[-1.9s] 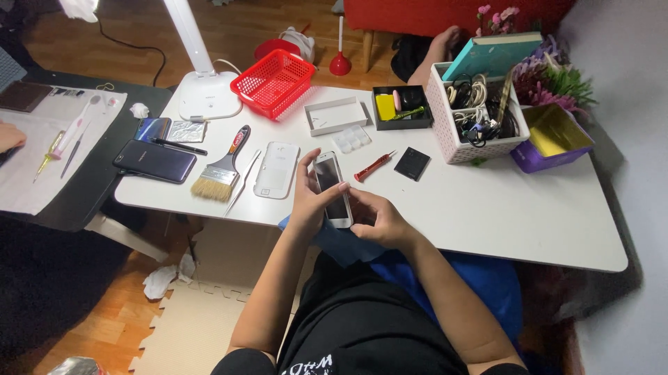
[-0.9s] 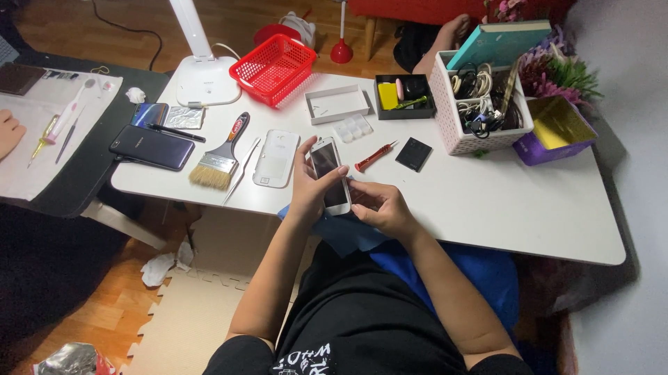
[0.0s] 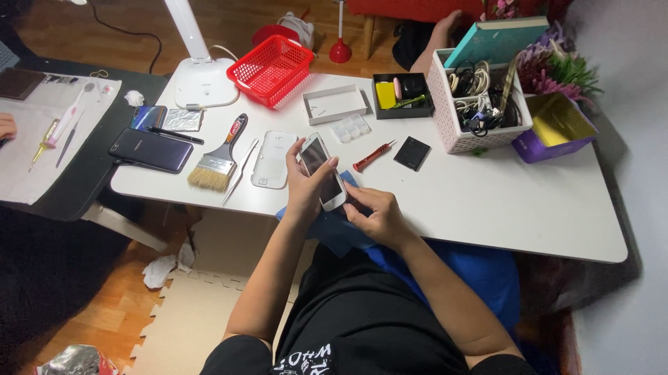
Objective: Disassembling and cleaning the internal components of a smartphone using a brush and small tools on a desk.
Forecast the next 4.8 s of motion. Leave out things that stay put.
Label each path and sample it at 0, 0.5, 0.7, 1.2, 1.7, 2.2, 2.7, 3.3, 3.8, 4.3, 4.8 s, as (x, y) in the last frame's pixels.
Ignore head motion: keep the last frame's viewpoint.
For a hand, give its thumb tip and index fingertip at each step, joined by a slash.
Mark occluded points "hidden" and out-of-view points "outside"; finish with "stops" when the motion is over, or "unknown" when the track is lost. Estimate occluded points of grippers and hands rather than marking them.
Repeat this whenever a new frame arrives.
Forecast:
left hand: (339, 161)/(304, 141) (343, 163)/(307, 139) (346, 165)/(309, 137) (349, 176)/(316, 140) stops
right hand: (343, 204)/(340, 181) (342, 210)/(338, 194) (341, 213)/(339, 202) (339, 218)/(347, 212) (333, 217)/(351, 212) (335, 218)/(350, 211) (337, 218)/(350, 212) (341, 217)/(355, 218) (340, 221)/(341, 214) (342, 209)/(335, 204) (343, 210)/(338, 205)

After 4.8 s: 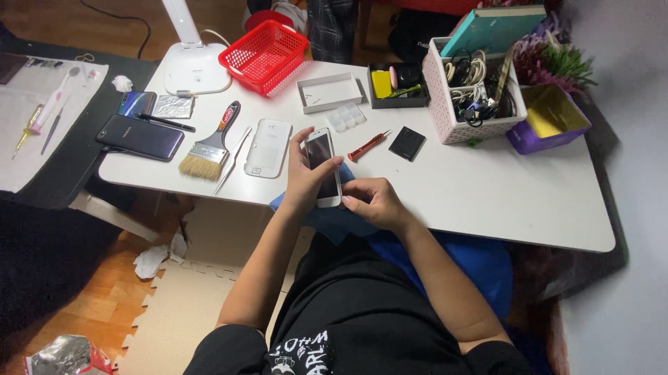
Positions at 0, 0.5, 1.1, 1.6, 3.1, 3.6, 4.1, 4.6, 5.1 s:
right hand: (338, 199)/(333, 194) (346, 187)/(345, 196) (348, 181)/(342, 189) (352, 184)/(345, 182) (340, 193)/(333, 187) (337, 197)/(328, 188) (338, 197)/(332, 191) stops

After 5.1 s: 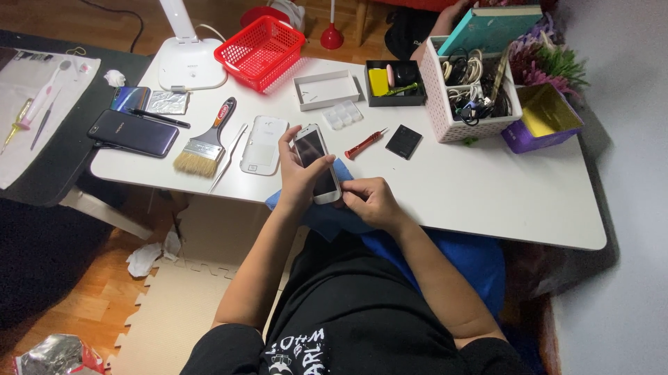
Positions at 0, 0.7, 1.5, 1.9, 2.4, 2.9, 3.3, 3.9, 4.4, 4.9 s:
right hand: (338, 194)/(330, 191) (335, 195)/(327, 190) (337, 191)/(330, 191) (338, 193)/(331, 194) (341, 192)/(333, 182) (341, 196)/(336, 171) (343, 192)/(336, 165) (340, 188)/(331, 171) (339, 188)/(329, 177) (354, 177)/(345, 176)

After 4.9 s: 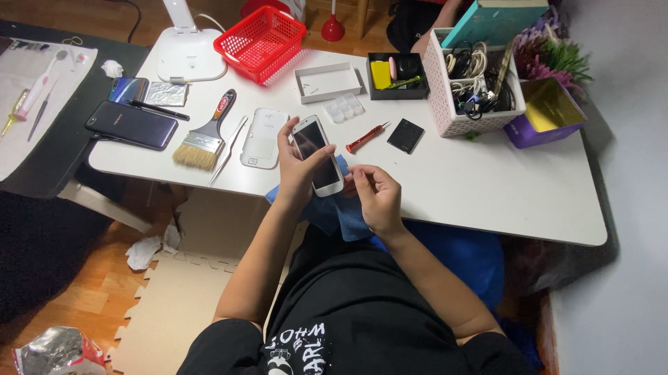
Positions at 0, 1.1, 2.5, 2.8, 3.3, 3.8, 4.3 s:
white smartphone with its back cover removed: (317, 156) (324, 155) (356, 171) stops
left hand: (337, 149)/(297, 119) (325, 139)/(296, 119) (375, 203)/(382, 185) (394, 196)/(406, 188) (417, 216)/(421, 215) (427, 224)/(439, 227) (425, 217)/(441, 230)
right hand: (357, 170)/(347, 169) (334, 218)/(340, 197) (385, 183)/(383, 182) (405, 194)/(401, 200) (421, 223)/(420, 228) (427, 229)/(427, 235) (426, 231)/(427, 233)

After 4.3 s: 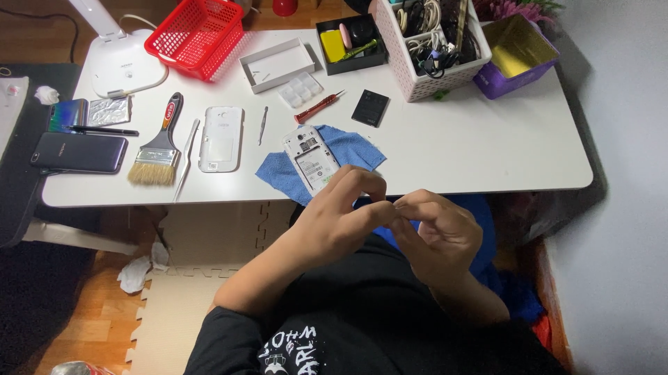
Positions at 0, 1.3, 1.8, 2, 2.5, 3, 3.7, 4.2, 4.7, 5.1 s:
left hand: (383, 200)/(400, 212) (387, 211)/(393, 214) (360, 209)/(364, 210) (370, 212)/(374, 208) (362, 202)/(365, 199) (353, 193)/(354, 191) (344, 177)/(349, 178) (181, 219)/(189, 208) (304, 154)/(299, 145) (307, 150)/(292, 132)
right hand: (387, 214)/(388, 217) (386, 211)/(385, 220) (390, 215)/(386, 215) (387, 210)/(384, 205) (368, 196)/(367, 195) (354, 186)/(352, 187) (352, 177)/(350, 171) (350, 161)/(349, 158) (339, 168)/(337, 167) (320, 199)/(324, 176)

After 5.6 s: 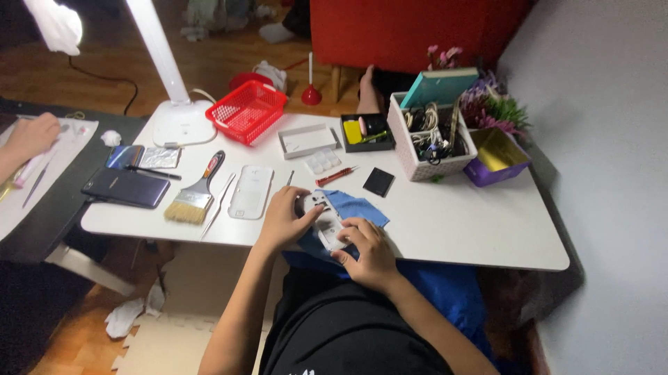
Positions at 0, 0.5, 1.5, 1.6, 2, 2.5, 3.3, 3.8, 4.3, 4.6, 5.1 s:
white smartphone with its back cover removed: (326, 220) (333, 209) (324, 209) (324, 209) (325, 210) (327, 211) (353, 186) (346, 194) stops
left hand: (324, 209)/(309, 193) (316, 203)/(308, 185) (298, 197)/(297, 181) (299, 199)/(298, 180) (298, 200)/(297, 182) (299, 198)/(298, 184) (351, 194)/(346, 162) (340, 202)/(340, 186) (336, 200)/(339, 187) (332, 200)/(339, 192) (330, 200)/(337, 188)
right hand: (331, 253)/(341, 240) (357, 225)/(345, 215) (338, 244)/(331, 228) (338, 244)/(331, 228) (339, 244)/(332, 227) (334, 249)/(332, 229) (328, 202)/(346, 162) (321, 213)/(338, 169) stops

